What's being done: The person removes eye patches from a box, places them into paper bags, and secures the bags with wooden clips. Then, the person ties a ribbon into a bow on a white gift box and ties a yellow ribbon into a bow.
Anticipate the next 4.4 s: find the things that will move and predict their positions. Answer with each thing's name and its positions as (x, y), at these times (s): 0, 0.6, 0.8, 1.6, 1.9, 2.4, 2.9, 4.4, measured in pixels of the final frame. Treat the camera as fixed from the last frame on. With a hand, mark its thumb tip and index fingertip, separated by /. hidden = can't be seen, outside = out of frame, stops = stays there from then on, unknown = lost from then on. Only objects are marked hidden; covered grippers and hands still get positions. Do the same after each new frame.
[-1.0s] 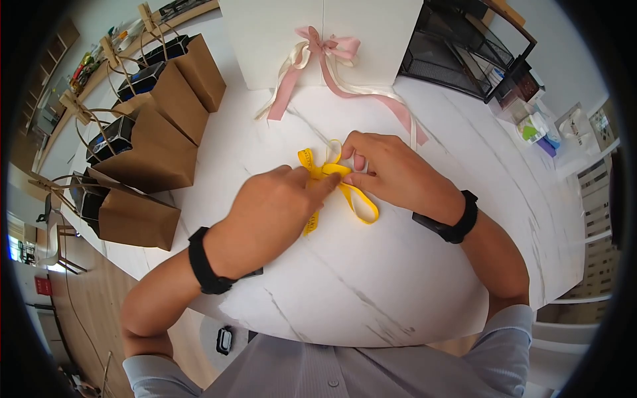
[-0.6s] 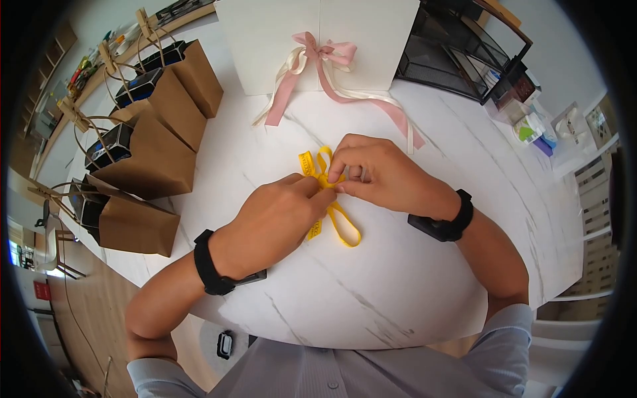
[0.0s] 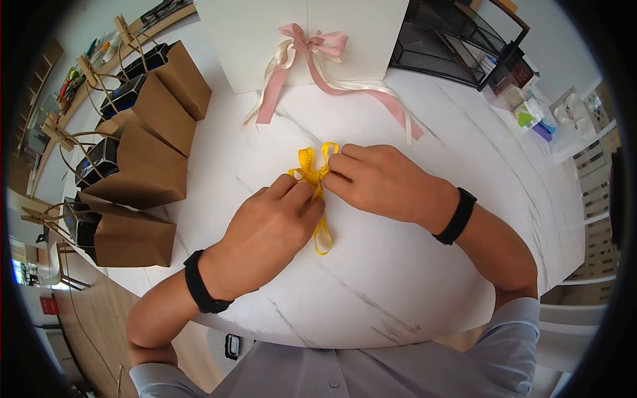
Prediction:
left hand: (299, 222)/(314, 204) (263, 204)/(273, 185) (270, 165)/(274, 145) (284, 250)/(302, 227) (279, 259)/(289, 239) (284, 259)/(278, 252) (278, 239)/(270, 234) (320, 252)/(321, 213)
right hand: (348, 184)/(345, 178) (366, 158)/(364, 158) (357, 140)/(358, 137) (357, 248)/(345, 223) (361, 241)/(356, 219) (367, 251)/(377, 237) (365, 229)/(373, 218) (354, 211)/(324, 204)

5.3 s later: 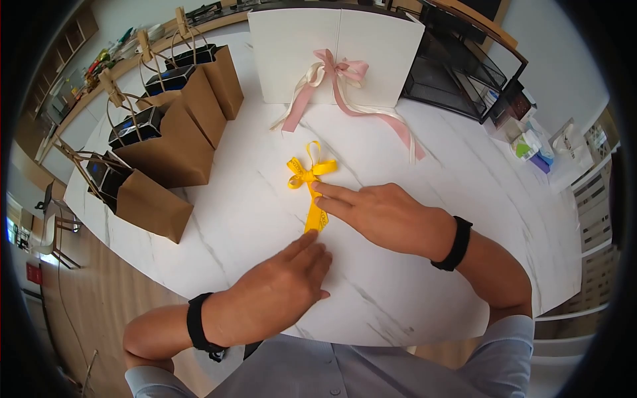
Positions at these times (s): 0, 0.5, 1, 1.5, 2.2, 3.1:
yellow ribbon bow: (312, 185) (316, 185) (316, 185) (316, 185) (338, 185) (386, 195)
left hand: (318, 296)/(326, 259) (287, 215)/(274, 209) (289, 200)/(277, 192) (294, 232)/(286, 219) (328, 212)/(320, 187) (361, 202)/(360, 184)
right hand: (355, 215)/(335, 202) (382, 161)/(356, 144) (345, 200)/(315, 196) (343, 209)/(318, 204) (367, 210)/(356, 190) (428, 158)/(419, 159)

